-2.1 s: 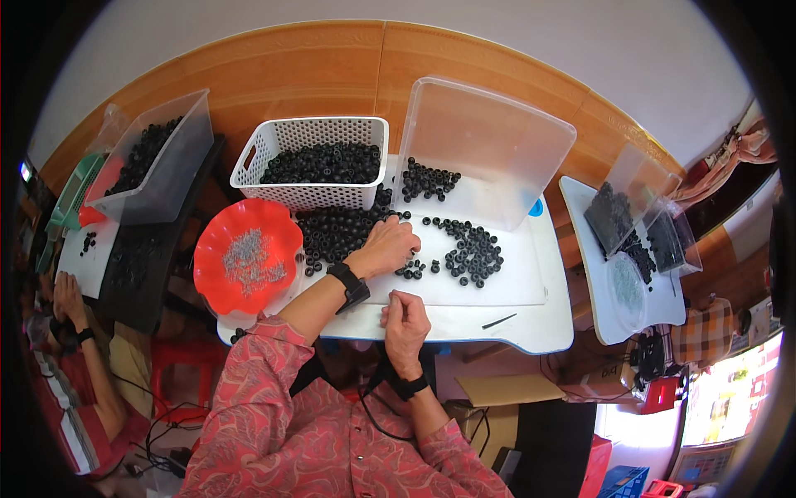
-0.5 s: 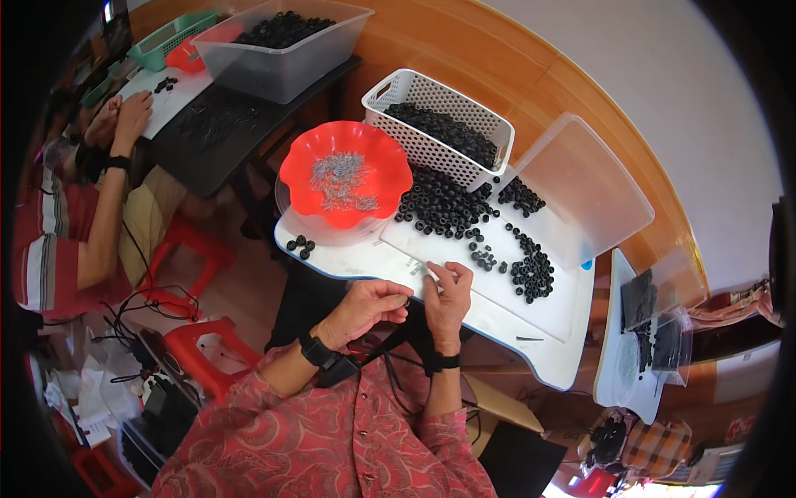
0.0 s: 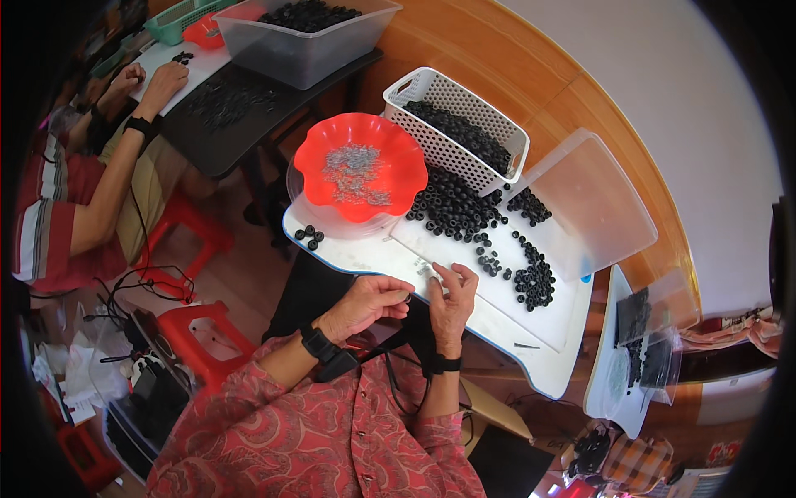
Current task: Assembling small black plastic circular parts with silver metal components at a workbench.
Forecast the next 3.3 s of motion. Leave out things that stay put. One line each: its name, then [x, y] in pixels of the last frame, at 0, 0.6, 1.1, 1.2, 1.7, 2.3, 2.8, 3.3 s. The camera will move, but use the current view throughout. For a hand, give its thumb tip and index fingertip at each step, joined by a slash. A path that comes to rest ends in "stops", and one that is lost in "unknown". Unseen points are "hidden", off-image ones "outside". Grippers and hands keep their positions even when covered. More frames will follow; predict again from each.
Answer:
right hand: [437, 281]/[439, 269] [439, 281]/[441, 273] [429, 283]/[430, 269] [429, 283]/[430, 270] [436, 280]/[437, 276] [433, 290]/[435, 287] [428, 295]/[429, 290] [427, 291]/[428, 289]

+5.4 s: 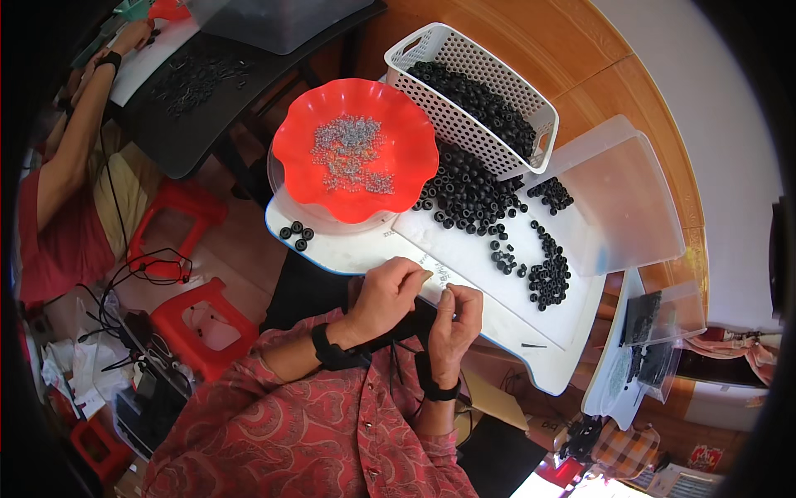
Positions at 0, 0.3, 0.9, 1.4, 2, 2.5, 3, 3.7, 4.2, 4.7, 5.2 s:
small black plastic wheel: hidden hidden [423, 274] [431, 286] [428, 295] [430, 307] [432, 304] [438, 299] [440, 295] [439, 294] [434, 290]
small black plastic wheel: hidden hidden hidden hidden hidden hidden hidden [489, 283] [447, 291] stops
left hand: [428, 274]/[422, 278] [427, 285]/[429, 276] [413, 264]/[428, 263] [419, 278]/[436, 274] [421, 289]/[433, 286] [423, 301]/[432, 297] [425, 300]/[436, 295] [430, 295]/[442, 288] [431, 292]/[445, 284] [429, 290]/[444, 282] [423, 284]/[441, 280]
right hand: [446, 292]/[448, 289] [454, 293]/[455, 290] [451, 295]/[454, 293] [445, 300]/[449, 297] [434, 303]/[440, 301] [459, 299]/[460, 296] [513, 277]/[516, 263] [491, 289]/[492, 288] [450, 299]/[455, 289] [449, 296]/[451, 285] [446, 300]/[451, 292]

